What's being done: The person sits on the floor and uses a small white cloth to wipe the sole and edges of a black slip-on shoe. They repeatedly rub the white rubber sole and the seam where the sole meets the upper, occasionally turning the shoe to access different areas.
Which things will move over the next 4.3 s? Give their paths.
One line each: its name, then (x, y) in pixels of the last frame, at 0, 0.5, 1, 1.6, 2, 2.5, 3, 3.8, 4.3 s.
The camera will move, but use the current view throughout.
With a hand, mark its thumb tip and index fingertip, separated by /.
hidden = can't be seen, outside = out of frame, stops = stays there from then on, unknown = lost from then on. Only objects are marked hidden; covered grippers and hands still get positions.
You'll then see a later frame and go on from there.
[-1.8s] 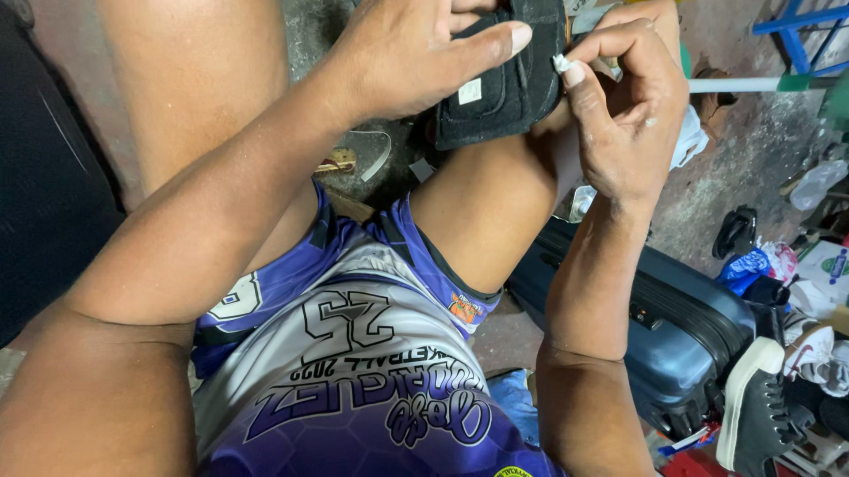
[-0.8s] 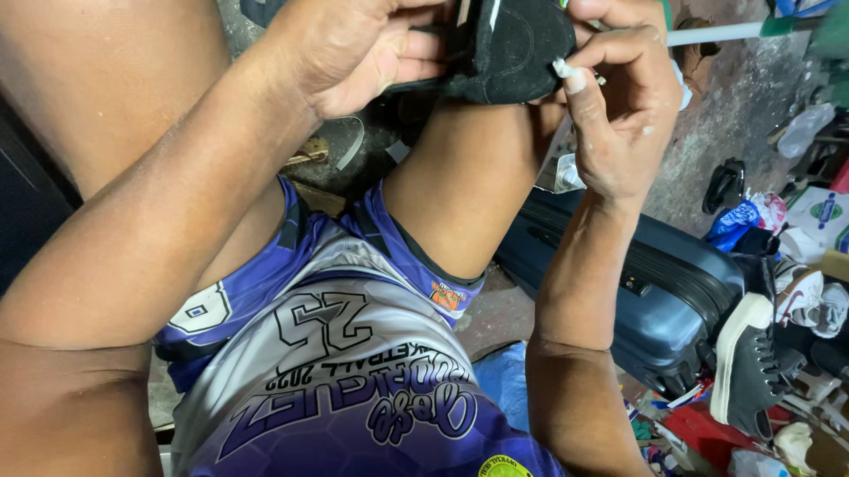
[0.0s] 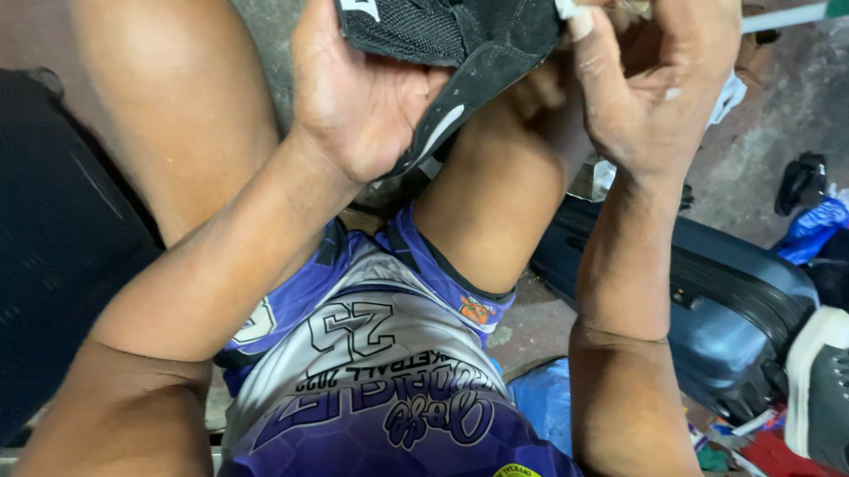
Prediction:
black Vans shoe with tongue pulled out: (458, 60) (457, 38) (454, 40) (447, 42) (420, 60) (451, 53) (432, 43) (411, 65) (405, 76)
small white cloth wad: (566, 8) (558, 5) (547, 2) outside outside (587, 60) (610, 68) (488, 6) outside
left hand: outside outside outside (320, 41)/(427, 27) (354, 65)/(446, 61) (399, 95)/(430, 60) (380, 106)/(405, 55) (387, 85)/(407, 69) (386, 80)/(409, 68)
right hand: (582, 18)/(599, 6) outside outside outside outside (577, 77)/(582, 49) (615, 78)/(608, 64) outside outside

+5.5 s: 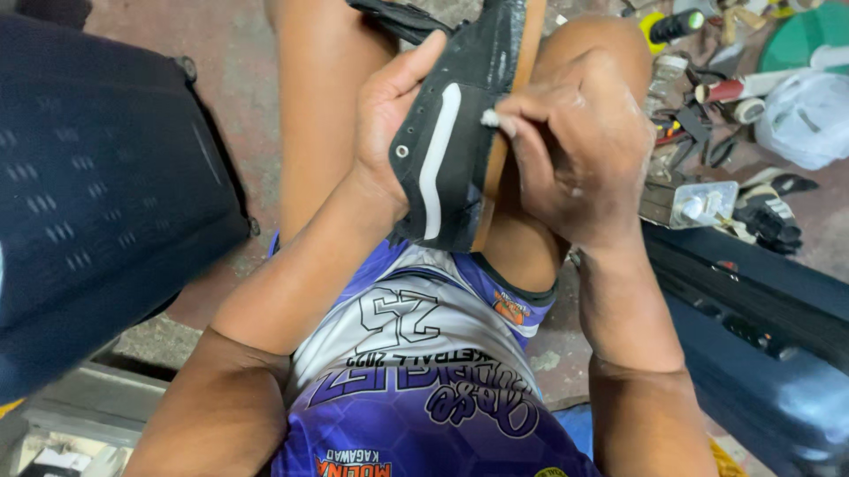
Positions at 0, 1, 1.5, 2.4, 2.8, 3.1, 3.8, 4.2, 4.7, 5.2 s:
black Vans shoe with tongue pulled out: (458, 130) (401, 121) (423, 122) (489, 15) (468, 89) (457, 90) (458, 92) (468, 93) (449, 80) outside
small white cloth wad: (492, 119) (489, 158) (481, 169) (559, 238) (663, 107) (622, 50) (621, 69) (629, 82) outside (625, 175)
left hand: (431, 36)/(480, 51) (500, 44)/(522, 56) (511, 83)/(525, 91) outside (436, 104)/(470, 74) (432, 134)/(442, 86) (435, 145)/(446, 119) (432, 146)/(448, 130) (430, 134)/(439, 103) outside
right hand: (500, 122)/(504, 117) (503, 164)/(489, 161) (493, 180)/(471, 180) (575, 239)/(554, 230) (663, 104)/(668, 102) (652, 50)/(650, 46) (637, 64)/(636, 55) (647, 78)/(646, 68) (833, 115)/(840, 101) (632, 173)/(629, 171)

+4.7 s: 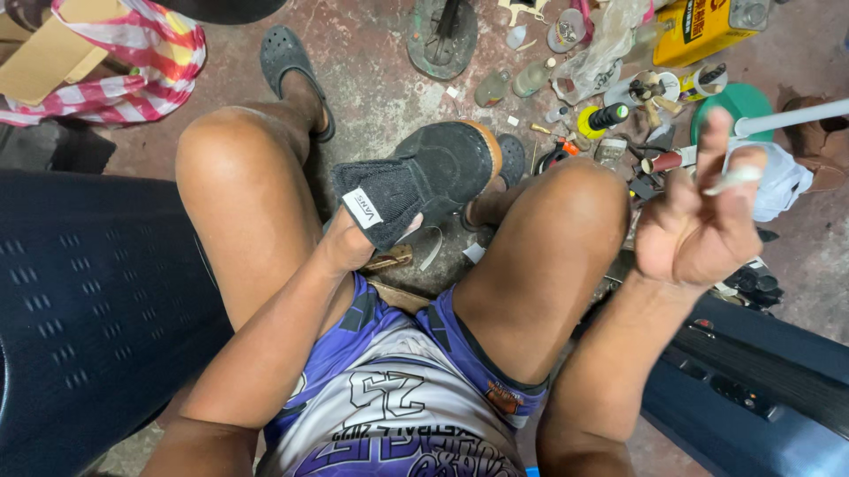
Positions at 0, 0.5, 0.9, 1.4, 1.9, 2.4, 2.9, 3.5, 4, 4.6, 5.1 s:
black Vans shoe with tongue pulled out: (422, 179) (391, 100) (436, 33) hidden hidden hidden hidden hidden hidden hidden hidden
black Vans shoe with red insole label: (550, 155) (550, 155) (550, 155) (550, 155) (550, 155) (550, 155) (550, 155) (564, 192) (598, 132) (450, 125) (360, 116)
small white cloth wad: (738, 176) (593, 235) (568, 231) (548, 227) (549, 217) (561, 187) (539, 179) hidden hidden (496, 160) (493, 181)
left hand: (411, 222)/(416, 197) (362, 134)/(366, 96) outside unknown
right hand: (717, 183)/(721, 171) (598, 233)/(596, 232) (573, 232)/(571, 228) (550, 224)/(549, 223) (551, 212)/(550, 212) (560, 185)/(561, 182) (540, 185)/(537, 181) (534, 203)/(537, 206) (580, 183)/(578, 186) (498, 158)/(492, 154) (494, 175)/(493, 173)

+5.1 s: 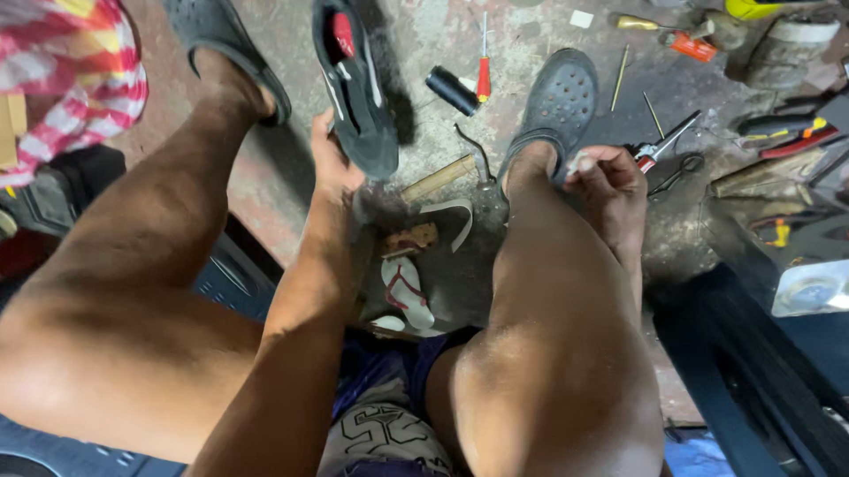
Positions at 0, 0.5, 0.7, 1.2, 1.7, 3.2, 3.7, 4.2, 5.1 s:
black Vans shoe with red insole label: (356, 90) (444, 96) stops
small white cloth wad: (577, 164) (590, 134) (576, 134) (567, 138) (559, 136) (633, 131) (606, 87) (596, 84) (592, 60)
small clear glass bottle with red label: hidden hidden hidden hidden hidden hidden (554, 108) (545, 115) (539, 99)
left hand: (335, 112)/(360, 108) (501, 134)/(509, 114) (562, 142)/(561, 112) (546, 139)/(557, 110) (552, 138)/(558, 110) unknown
right hand: (580, 154)/(580, 146) (593, 130)/(594, 118) (581, 129)/(583, 119) (577, 133)/(578, 128) (565, 134)/(566, 125) (643, 122)/(638, 119) (616, 79)/(616, 77) (598, 75)/(592, 71) (603, 49)/(595, 53)

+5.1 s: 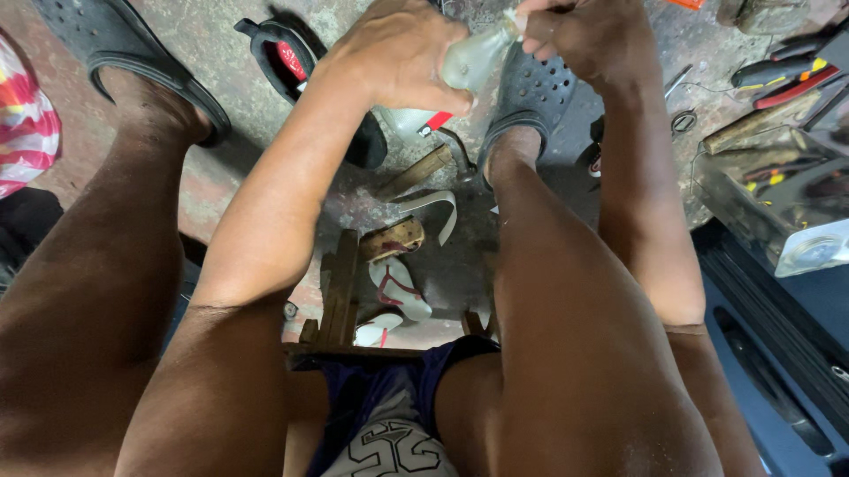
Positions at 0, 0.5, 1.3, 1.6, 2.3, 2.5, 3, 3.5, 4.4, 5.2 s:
black Vans shoe with red insole label: (292, 66) (292, 66) (320, 102) (264, 58) hidden hidden hidden hidden hidden hidden
small white cloth wad: (517, 21) (577, 25) (588, 96) (648, 103) hidden hidden hidden hidden hidden outside
small clear glass bottle with red label: (458, 73) hidden hidden outside outside outside outside hidden hidden hidden
left hand: (460, 108)/(451, 64) (493, 9)/outside (308, 55)/(272, 62) (255, 22)/(248, 26) unknown
right hand: (526, 7)/(519, 12) (585, 17)/(579, 17) (595, 85)/(589, 84) (657, 93)/(644, 93) unknown

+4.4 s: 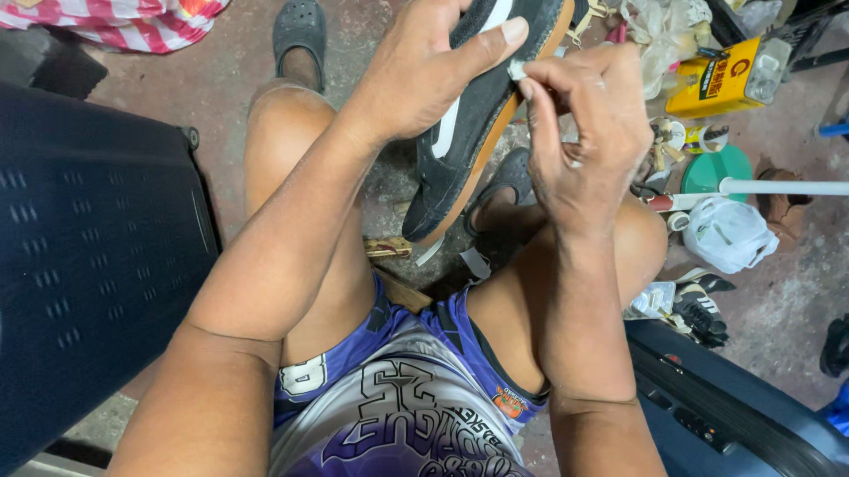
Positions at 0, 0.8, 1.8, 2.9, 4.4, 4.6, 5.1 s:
black Vans shoe with red insole label: (478, 117) (460, 108) (466, 101) (476, 110) (481, 110) (473, 110) (499, 109)
small white cloth wad: (517, 70) (459, 124) (475, 111) (542, 64) (521, 84) (521, 102) (556, 55)
left hand: (516, 35)/(517, 7) (492, 8)/(494, 19) outside/(471, 23) (506, 33)/(489, 62) (481, 13)/(511, 24) (478, 12)/(501, 17) (514, 30)/(535, 52)
right hand: (528, 78)/(538, 70) (471, 118)/(481, 113) (491, 113)/(494, 111) (548, 75)/(551, 73) (532, 96)/(546, 88) (528, 111)/(537, 106) (557, 72)/(567, 68)

